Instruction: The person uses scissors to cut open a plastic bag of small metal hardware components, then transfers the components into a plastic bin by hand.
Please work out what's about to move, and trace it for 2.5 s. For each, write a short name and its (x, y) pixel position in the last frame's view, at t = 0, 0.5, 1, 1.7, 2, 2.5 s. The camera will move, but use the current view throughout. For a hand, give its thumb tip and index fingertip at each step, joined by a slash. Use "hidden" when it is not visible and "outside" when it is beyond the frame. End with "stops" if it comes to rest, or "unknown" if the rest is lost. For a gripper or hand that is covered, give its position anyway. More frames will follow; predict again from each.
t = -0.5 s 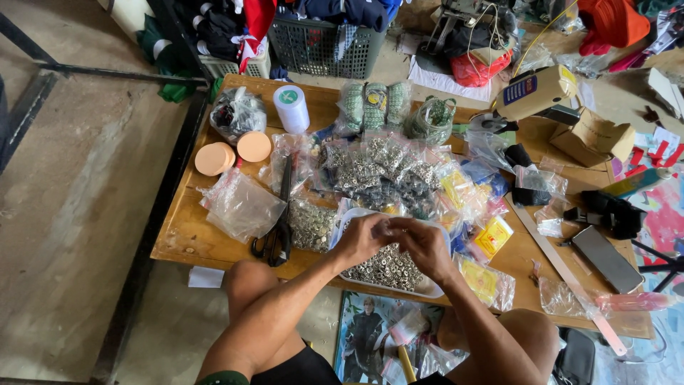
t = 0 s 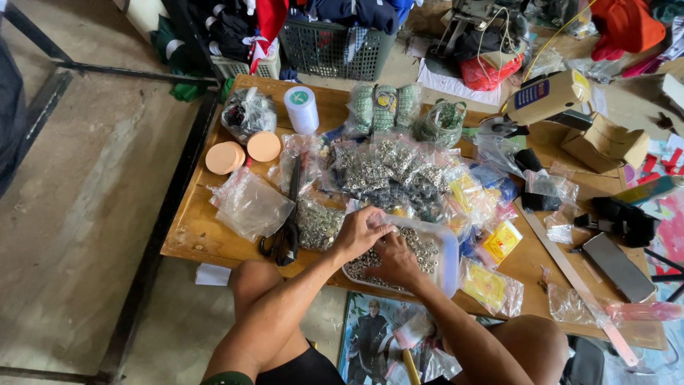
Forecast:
small clear plastic bag: (383, 222) (386, 224) (386, 227) (392, 227) (396, 240) (397, 243)
handful of small silver metal components: hidden (402, 257) (403, 273) (416, 241) stops
left hand: (393, 228)/(385, 218) (398, 231)/(391, 221) (398, 234)/(394, 221) (399, 242)/(396, 226) (413, 261)/(408, 241) (416, 265)/(410, 242)
right hand: (357, 272)/(370, 241) (394, 243)/(395, 244) (389, 242)/(387, 258) (412, 218)/(411, 232) stops

